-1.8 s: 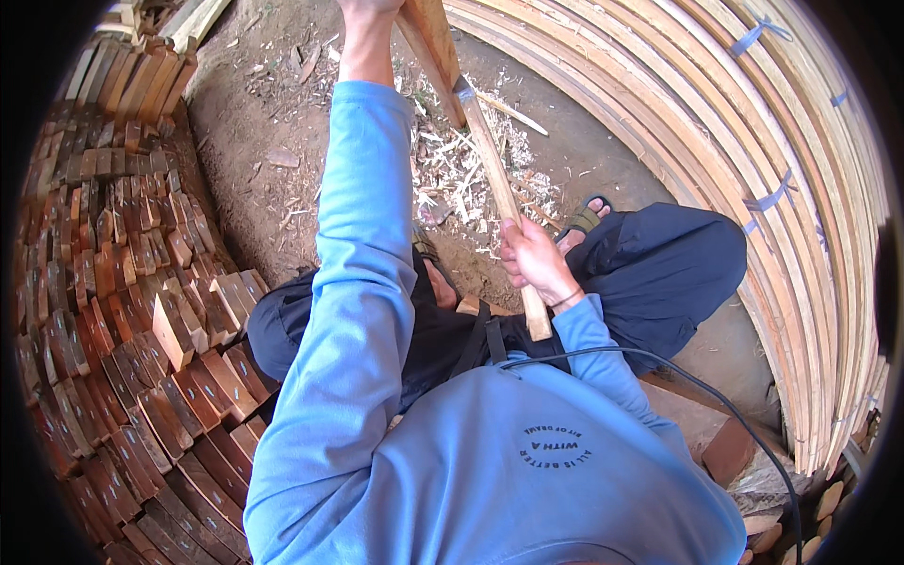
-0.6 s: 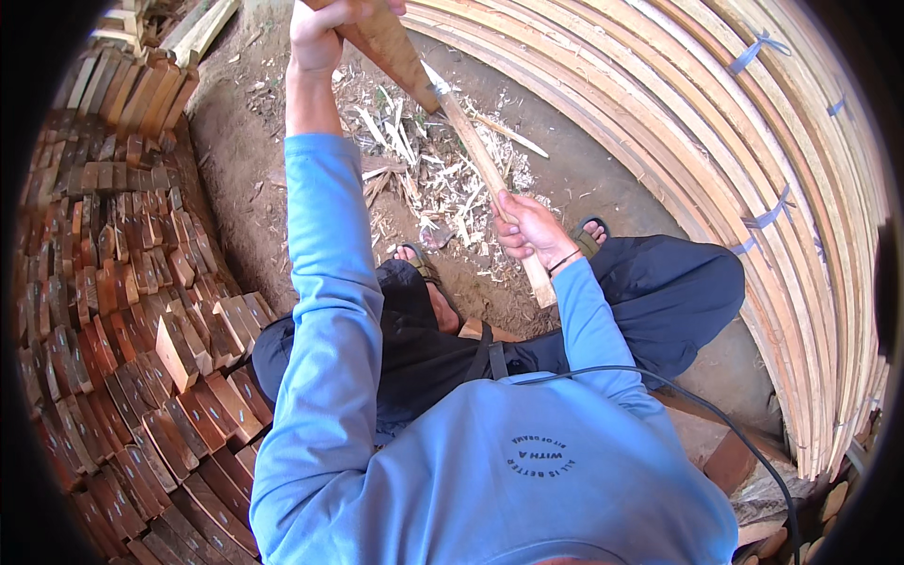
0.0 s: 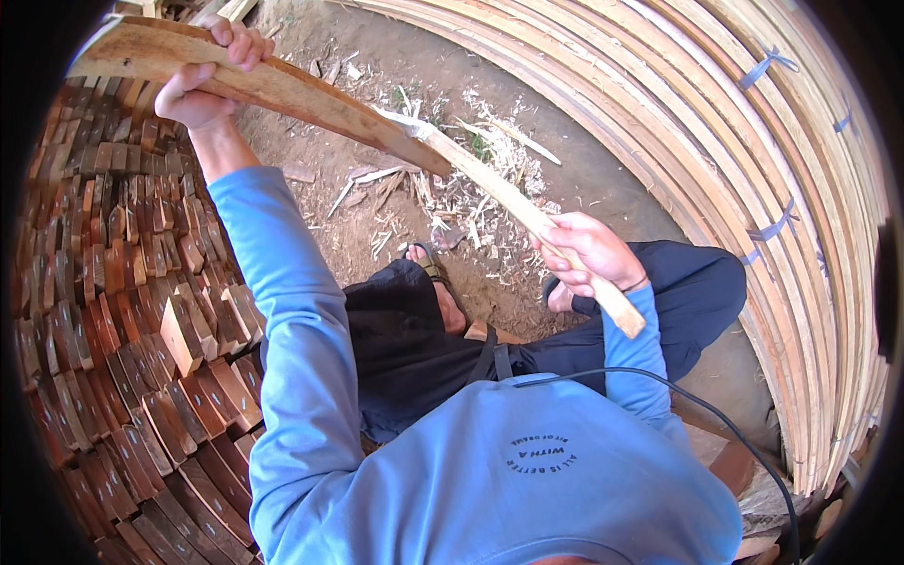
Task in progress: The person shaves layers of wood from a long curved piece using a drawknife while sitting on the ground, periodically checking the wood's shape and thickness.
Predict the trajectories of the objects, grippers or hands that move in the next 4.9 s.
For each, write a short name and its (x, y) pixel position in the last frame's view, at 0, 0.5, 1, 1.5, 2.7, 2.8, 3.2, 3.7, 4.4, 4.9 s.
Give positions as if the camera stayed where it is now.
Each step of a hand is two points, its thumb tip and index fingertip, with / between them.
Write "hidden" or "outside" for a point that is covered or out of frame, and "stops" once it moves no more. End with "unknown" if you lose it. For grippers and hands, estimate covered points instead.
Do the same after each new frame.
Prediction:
curved wooden piece: (275, 85) (258, 108) (242, 85) (265, 59) (513, 115) (517, 119) (527, 120) (519, 120) (519, 123) (502, 100)
long-handled knife: (506, 195) (559, 196) (509, 173) (475, 165) stops
left hand: (190, 80)/(220, 38) (140, 121)/(150, 84) (109, 81)/(128, 51) (85, 169)/(95, 141) (332, 110)/(338, 145) (358, 90)/(345, 98) (425, 135)/(426, 94) (421, 131)/(419, 101) (428, 136)/(424, 103) (395, 107)/(397, 82)
right hand: (545, 226)/(539, 244) (600, 256)/(595, 276) (513, 211)/(528, 198) (576, 89)/(578, 20) (716, 196)/(720, 169) (713, 193)/(717, 167) (709, 193)/(715, 164) (705, 188)/(712, 158) (707, 187)/(712, 158) (700, 174)/(704, 148)

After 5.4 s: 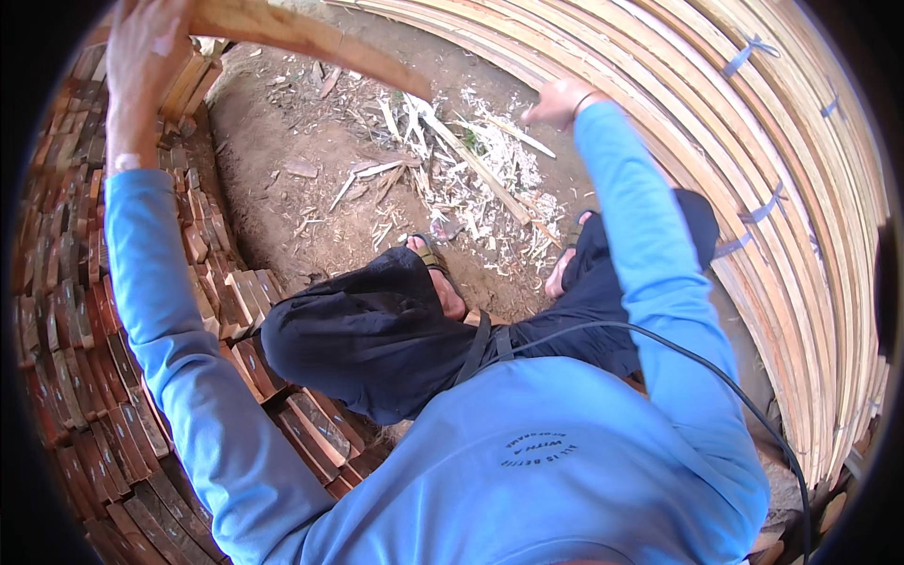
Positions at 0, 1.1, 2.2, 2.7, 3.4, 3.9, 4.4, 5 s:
curved wooden piece: (261, 24) (277, 135) (301, 93) (253, 117) (252, 104) (295, 204) (284, 215) (285, 209)
long-handled knife: (468, 158) (453, 147) (430, 59) (378, 69) (398, 64) (505, 178) (458, 232) (454, 239)
left hand: (186, 15)/outside (221, 129)/(235, 101) (300, 99)/(317, 71) (337, 142)/(351, 118) (315, 100)/(292, 73) (226, 246)/(214, 200) (214, 237)/(211, 222) (214, 223)/(212, 218)
right hand: (524, 118)/(554, 116) (489, 197)/(496, 199) (431, 148)/(431, 138) (393, 161)/(386, 131) (411, 158)/(407, 132) (534, 246)/(527, 253) (525, 297)/(528, 303) (534, 314)/(540, 323)

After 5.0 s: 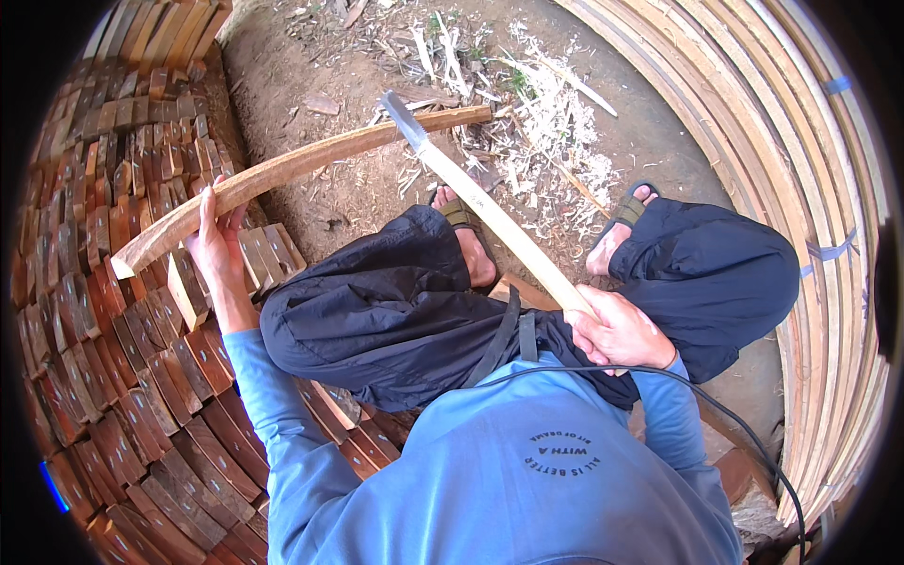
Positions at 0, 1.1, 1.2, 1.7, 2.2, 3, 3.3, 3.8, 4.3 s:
curved wooden piece: (290, 165) (282, 154) (281, 157) (289, 162) (288, 161) (264, 59) (286, 43) (279, 32) (286, 36)
long-handled knife: (487, 212) (520, 212) (524, 198) (509, 204) (509, 220) (523, 169) (515, 136) (506, 138) (499, 138)
left hand: (207, 193)/(208, 184) (209, 169)/(212, 154) (209, 172)/(215, 155) (208, 186)/(217, 170) (210, 182)/(216, 170) (189, 47)/(184, 49) (247, 28)/(227, 32) (195, 20)/(187, 16) (182, 29)/(190, 28)
right hand: (571, 315)/(576, 324) (593, 281)/(579, 302) (591, 272)/(584, 288) (566, 297)/(557, 286) (559, 305)/(557, 311) (559, 257)/(558, 263) (536, 217)/(531, 216) (528, 208)/(525, 216) (519, 206)/(520, 222)

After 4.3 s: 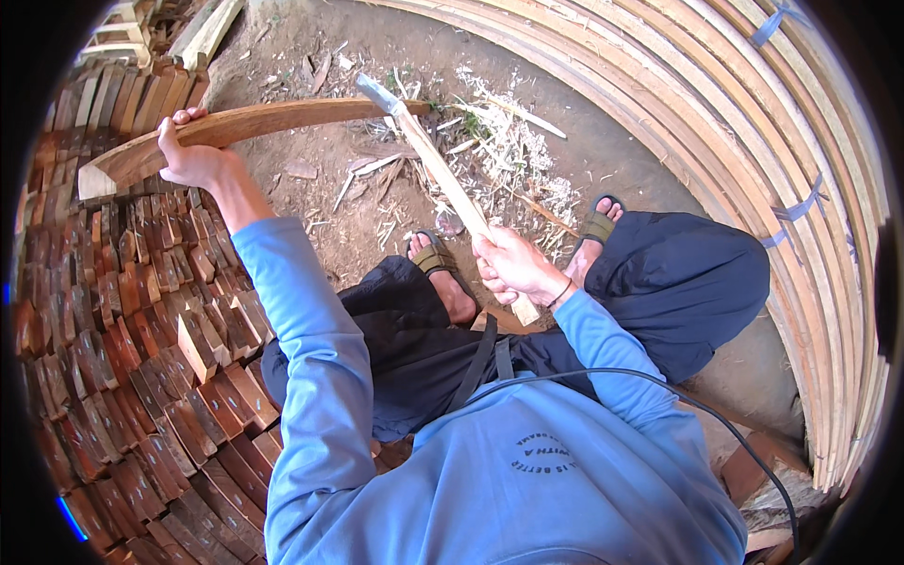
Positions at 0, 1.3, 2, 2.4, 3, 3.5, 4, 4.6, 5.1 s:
curved wooden piece: (254, 121) (257, 156) (250, 147) (249, 141) (251, 149) (256, 148) (264, 143) (264, 153) (250, 159)
long-handled knife: (448, 184) (430, 199) (438, 199) (437, 186) (446, 202) (440, 199) (439, 192) (431, 196) (439, 223)
left hand: (168, 120)/(174, 119) (167, 181)/(175, 181) (176, 157)/(180, 159) (180, 144)/(186, 144) (192, 151)/(193, 151) (192, 152)/(193, 152) (189, 150)/(190, 150) (176, 173)/(187, 174) (177, 163)/(183, 166)
right hand: (476, 242)/(479, 256) (452, 253)/(453, 260) (469, 265)/(469, 274) (461, 247)/(462, 255) (464, 262)/(467, 269) (465, 269)/(463, 273) (459, 257)/(460, 263) (449, 259)/(449, 262) (458, 284)/(460, 289)

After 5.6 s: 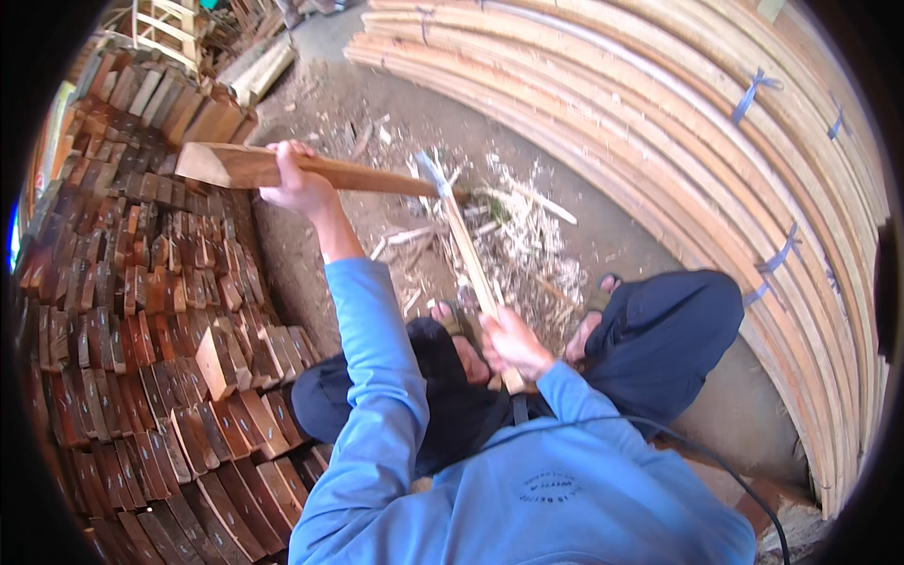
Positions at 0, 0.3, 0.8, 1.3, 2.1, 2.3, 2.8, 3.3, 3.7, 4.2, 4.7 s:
curved wooden piece: (318, 172) (327, 164) (316, 164) (336, 180) (329, 187) (328, 187) (306, 201) (307, 222) (304, 225) (307, 212) (330, 170)
long-handled knife: (469, 257) (475, 254) (481, 263) (490, 267) (499, 253) (495, 275) (497, 272) (479, 279) (472, 284) (464, 269) (423, 116)
left hand: (278, 149)/(279, 152) (288, 137)/(286, 137) (291, 129)/(285, 130) (306, 149)/(300, 147) (312, 156)/(304, 152) (299, 161)/(290, 155) (265, 188)/(259, 184) (245, 224)/(244, 222) (243, 228)/(244, 227) (251, 205)/(251, 208) (311, 143)/(300, 138)
right hand: (482, 324)/(486, 330) (486, 320)/(490, 324) (497, 324)/(501, 328) (503, 333)/(504, 335) (513, 316)/(519, 321) (512, 336)/(517, 347) (523, 330)/(525, 341) (500, 335)/(503, 344) (498, 341)/(502, 351) (487, 332)/(489, 341) (446, 228)/(444, 217)

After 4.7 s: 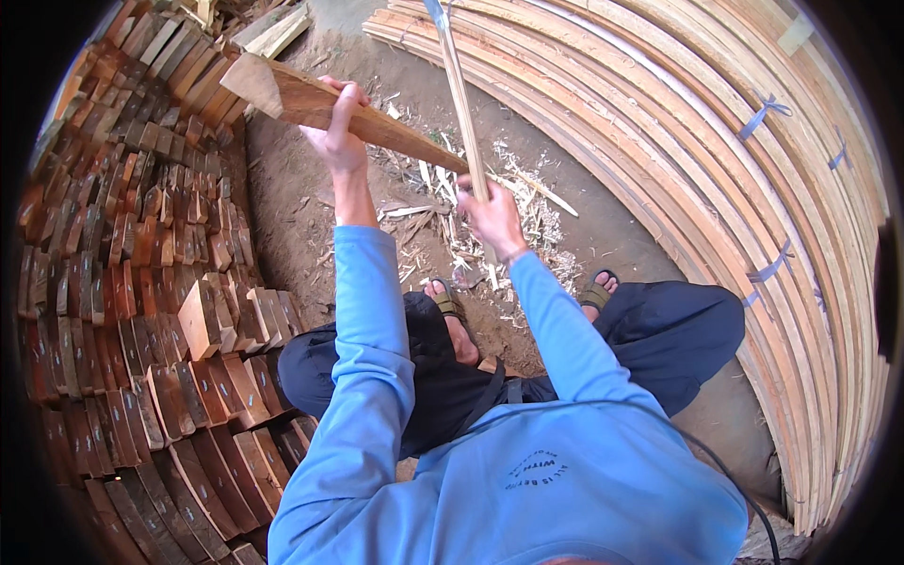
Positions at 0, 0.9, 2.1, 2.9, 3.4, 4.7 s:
curved wooden piece: (360, 121) (509, 80) (320, 146) (323, 155) (320, 173) (315, 169)
long-handled knife: (458, 88) (524, 126) (486, 229) (476, 237) (466, 243) (465, 245)
left hand: (353, 87)/(340, 81) (560, 103)/(503, 58) (279, 125)/(269, 126) (280, 135)/(277, 134) (244, 168)/(248, 169) (255, 157)/(256, 160)
right hand: (463, 200)/(461, 190) (505, 163)/(513, 154) (506, 281)/(503, 287) (490, 284)/(485, 291) (481, 288)/(482, 296) (474, 285)/(476, 298)

